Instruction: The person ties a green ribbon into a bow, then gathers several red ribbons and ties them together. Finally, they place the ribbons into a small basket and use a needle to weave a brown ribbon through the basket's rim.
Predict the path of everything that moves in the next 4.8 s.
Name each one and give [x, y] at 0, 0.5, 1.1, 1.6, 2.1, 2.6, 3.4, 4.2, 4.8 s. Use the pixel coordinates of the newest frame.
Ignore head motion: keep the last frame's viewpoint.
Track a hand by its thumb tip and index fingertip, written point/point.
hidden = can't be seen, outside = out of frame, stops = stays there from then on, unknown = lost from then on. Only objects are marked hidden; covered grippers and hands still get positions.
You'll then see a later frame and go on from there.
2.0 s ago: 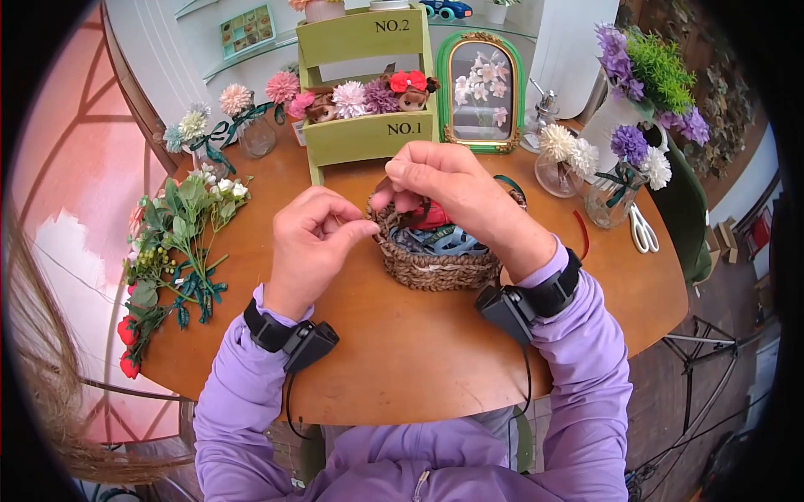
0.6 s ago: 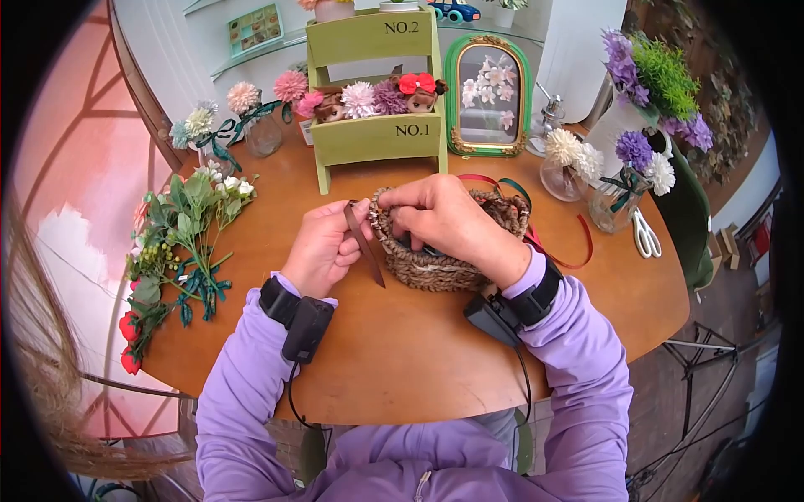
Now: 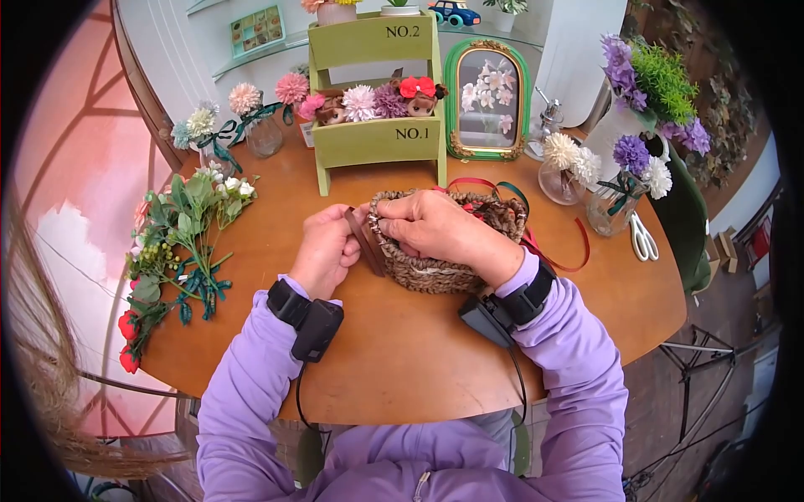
brown ribbon: [363, 240] [368, 248] [376, 256] [328, 215] [324, 236] [369, 235] [390, 229] [380, 199] [368, 181]
left hand: [364, 217]/[365, 217] [360, 224]/[366, 221] [372, 226]/[373, 223] [355, 226]/[349, 210] [357, 236]/[356, 229] [353, 243]/[354, 238] [374, 234]/[381, 223] [379, 214]/[374, 200] [373, 192]/[372, 190]
right hand: [385, 225]/[391, 234] [382, 231]/[378, 239] [378, 228]/[384, 240] [385, 231]/[401, 244] [383, 229]/[404, 241] [382, 231]/[402, 240] [396, 225]/[409, 235] [394, 173]/[381, 185] [381, 180]/[371, 188]

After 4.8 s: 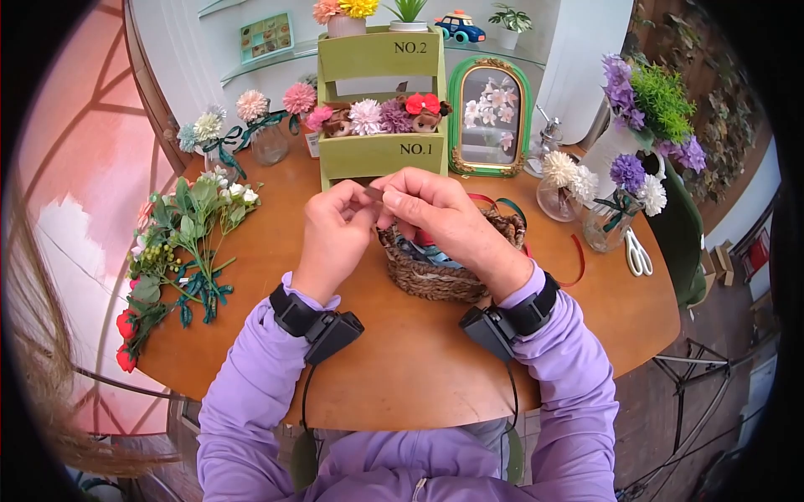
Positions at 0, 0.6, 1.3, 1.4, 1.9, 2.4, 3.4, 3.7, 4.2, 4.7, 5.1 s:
woven brown basket: [447, 259] [447, 259] [445, 257] [445, 257] [445, 253] [443, 253] [444, 261] [453, 273] stops
brown ribbon: [374, 196] [368, 224] [367, 231] [371, 237] [379, 247] [384, 234] [400, 196] [388, 213] [376, 214] [374, 209] [386, 233]
left hand: [379, 206]/[377, 204] [373, 195]/[369, 206] [366, 209]/[368, 216] [369, 212]/[368, 217] [379, 228]/[382, 233] [358, 218]/[359, 222] [383, 209]/[380, 199] [381, 235]/[378, 217] [367, 248]/[383, 245] [374, 246]/[377, 246] [373, 236]/[379, 236]
right hand: [388, 196]/[378, 202] [409, 213]/[403, 212] [407, 222]/[397, 210] [403, 222]/[397, 208] [388, 228]/[380, 234] [392, 212]/[397, 226] [422, 161]/[414, 177] [401, 181]/[394, 194] [391, 183]/[386, 200] [397, 181]/[396, 192] [400, 243]/[396, 244]

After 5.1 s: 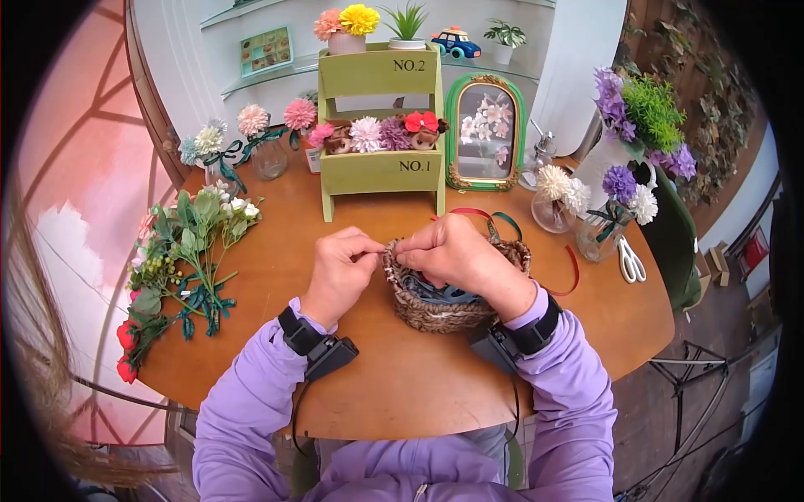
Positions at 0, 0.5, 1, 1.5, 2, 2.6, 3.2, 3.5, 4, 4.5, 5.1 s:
brown ribbon: [388, 248] hidden hidden hidden [411, 242] [399, 226] [391, 256] [404, 245] hidden hidden [400, 234]
left hand: [375, 251]/[382, 252] [376, 257]/[388, 256] [376, 261]/[385, 261] [376, 237]/[381, 233] [392, 252]/[404, 246] [379, 267]/[390, 263] [374, 270]/[373, 269] [376, 260]/[381, 257] [387, 288]/[381, 295] [374, 267]/[380, 269] [384, 239]/[388, 231]
right hand: [402, 259]/[398, 259] [395, 255]/[395, 250] [395, 252]/[396, 250] [392, 254]/[413, 268] [431, 219]/[439, 240] [415, 198]/[414, 220] [428, 228]/[433, 226] [405, 279]/[397, 268] [396, 276]/[394, 283] [391, 265]/[392, 276] [416, 230]/[417, 244]

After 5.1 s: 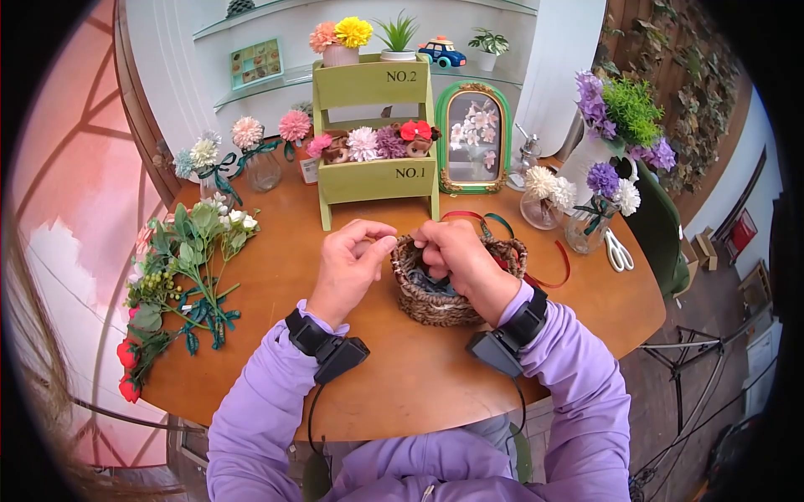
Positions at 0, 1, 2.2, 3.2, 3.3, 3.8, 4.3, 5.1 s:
woven brown basket: [452, 282] [454, 282] [459, 281] [459, 280] [460, 280] [475, 280] [465, 275] [451, 277]
brown ribbon: [404, 237] [397, 218] hidden hidden hidden hidden [432, 247] [420, 250]
left hand: [391, 242]/[393, 235] [378, 241]/[389, 236] [397, 261]/[413, 255] [401, 268]/[414, 264] [400, 267]/[412, 267] [374, 255]/[384, 253] [416, 268]/[429, 260] [418, 268]/[418, 263]
right hand: [419, 232]/[421, 245] [417, 214]/[415, 224] [406, 250]/[414, 252] [413, 250]/[425, 251] [414, 248]/[427, 250] [445, 263]/[446, 256] [442, 242]/[441, 252] [429, 238]/[420, 239]

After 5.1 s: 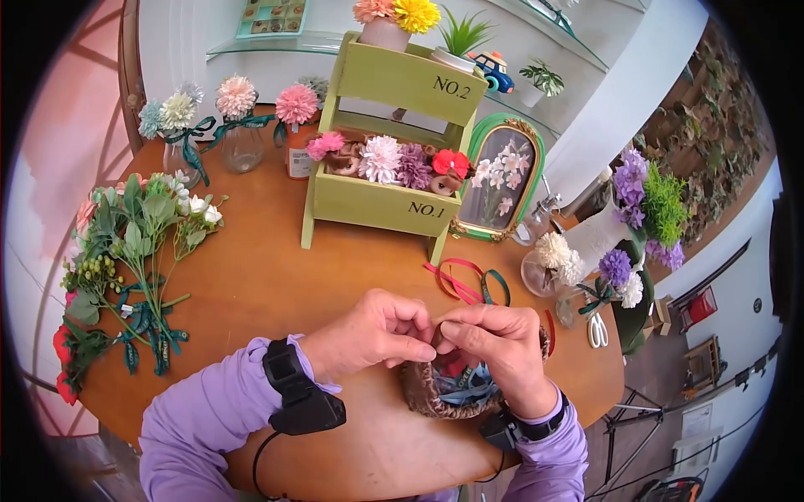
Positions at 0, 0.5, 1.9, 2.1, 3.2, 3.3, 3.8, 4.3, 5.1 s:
woven brown basket: [465, 374] [483, 370] [486, 361] [486, 362] [483, 358] [483, 359] [482, 359] [483, 357] [484, 352]
thin metal needle: hidden [419, 354] [415, 334] [413, 338] hidden hidden hidden hidden hidden
left hand: [429, 356]/[428, 349] [408, 352]/[407, 352] [399, 329]/[403, 323] [398, 334]/[402, 329] [405, 347]/[416, 343] [405, 350]/[418, 343] [407, 345]/[415, 350] [419, 335]/[429, 317] [429, 302]/[425, 307]
right hand: [454, 329]/[439, 323] [454, 341]/[446, 335] [445, 362]/[439, 345] [447, 361]/[437, 345] [443, 355]/[441, 342] [442, 353]/[443, 345] [449, 341]/[453, 339] [443, 335]/[448, 333] [456, 325]/[461, 320]

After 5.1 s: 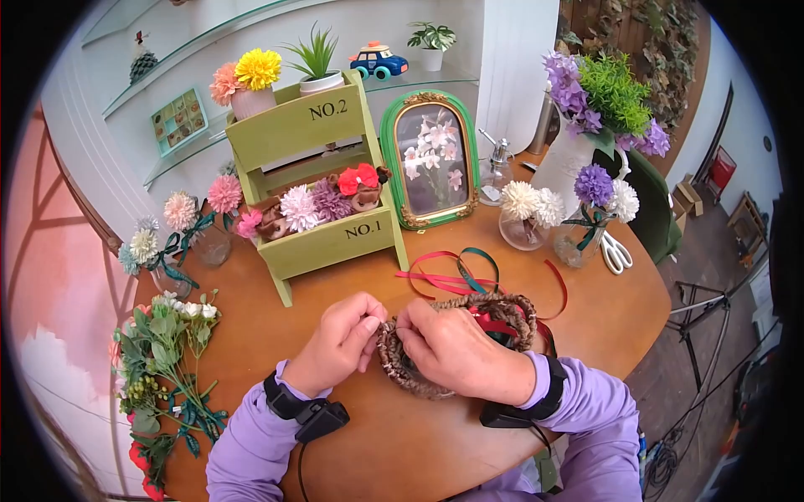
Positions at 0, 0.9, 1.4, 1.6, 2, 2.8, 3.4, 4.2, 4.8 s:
left hand: [378, 320]/[379, 325] [373, 313]/[375, 328] [376, 328]/[377, 329] [376, 319]/[378, 316] [376, 314]/[375, 306] [377, 318]/[377, 315] [378, 325]/[378, 319] [381, 335]/[381, 324] [374, 335]/[383, 323]
right hand: [409, 332]/[415, 324] [388, 327]/[388, 317] [389, 323]/[390, 317] [391, 319]/[390, 313] [392, 313]/[388, 305] [396, 346]/[400, 339] [396, 337]/[395, 334] [394, 345]/[400, 334] [490, 327]/[478, 323]

